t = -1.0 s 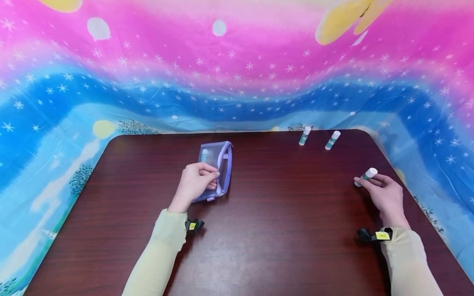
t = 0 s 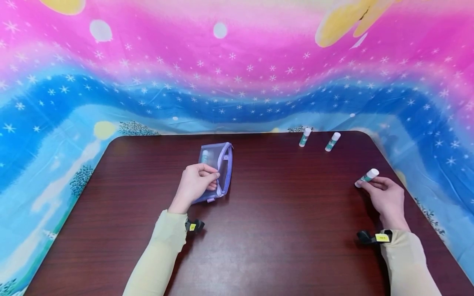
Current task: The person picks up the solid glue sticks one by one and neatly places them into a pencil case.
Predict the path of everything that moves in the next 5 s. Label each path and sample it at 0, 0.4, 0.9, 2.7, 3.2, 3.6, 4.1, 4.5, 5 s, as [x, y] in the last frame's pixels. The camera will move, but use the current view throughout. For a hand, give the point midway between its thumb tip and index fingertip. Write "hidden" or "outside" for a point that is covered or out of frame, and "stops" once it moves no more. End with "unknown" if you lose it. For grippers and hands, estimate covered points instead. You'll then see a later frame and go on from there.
white and green glue stick: [367, 178] [365, 175] [361, 171] [341, 168] [332, 169] [321, 171] [313, 171] [304, 170] [293, 169]
right hand: [366, 180] [365, 177] [361, 174] [344, 172] [335, 172] [324, 173] [316, 173] [308, 171] [297, 170]

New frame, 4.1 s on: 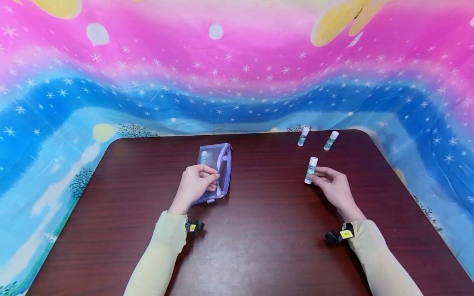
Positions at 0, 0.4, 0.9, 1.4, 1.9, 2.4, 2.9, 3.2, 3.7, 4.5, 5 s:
white and green glue stick: [311, 170] [302, 169] [291, 168] [279, 168] [268, 167] [257, 165] [247, 163] [240, 162] [233, 162] [230, 162] [215, 162]
right hand: [314, 172] [306, 170] [296, 169] [282, 170] [272, 168] [261, 166] [250, 163] [243, 163] [236, 162] [232, 162] [231, 161]

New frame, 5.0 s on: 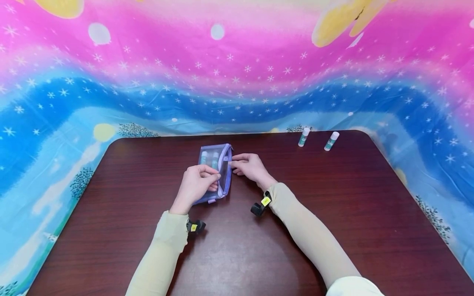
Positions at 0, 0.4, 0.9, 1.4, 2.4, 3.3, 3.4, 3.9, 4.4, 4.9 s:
right hand: [232, 161] [234, 158] [241, 155] [253, 154] [277, 151] [296, 146] [299, 145] [305, 143] [307, 140] [307, 135]

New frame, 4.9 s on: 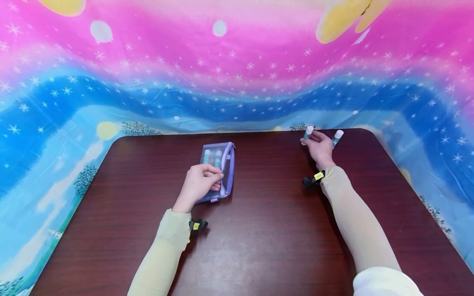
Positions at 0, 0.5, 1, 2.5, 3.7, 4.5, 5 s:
white and green glue stick: [307, 135] [307, 135] [307, 135] [295, 136] [284, 139] [275, 142] [266, 145]
right hand: [310, 134] [309, 134] [309, 137] [296, 138] [286, 141] [276, 144] [268, 147]

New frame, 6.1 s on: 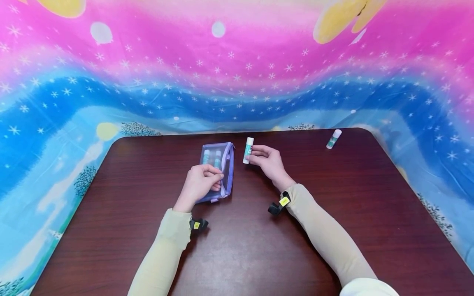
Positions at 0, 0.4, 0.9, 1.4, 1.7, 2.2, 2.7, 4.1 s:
white and green glue stick: [248, 150] [242, 153] [239, 158] [234, 163] [233, 163] [217, 161] stops
right hand: [251, 152] [245, 155] [242, 158] [237, 163] [237, 162] [238, 160] [244, 155] [265, 150]

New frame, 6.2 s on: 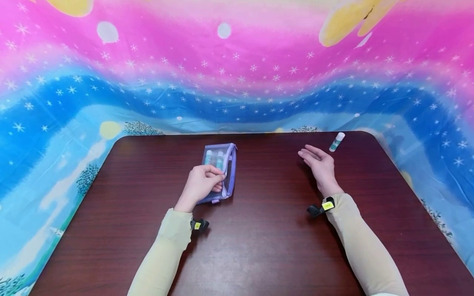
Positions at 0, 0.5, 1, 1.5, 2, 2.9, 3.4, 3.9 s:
right hand: [306, 148] [319, 150] [333, 152] [342, 150] [345, 145] [339, 141] stops

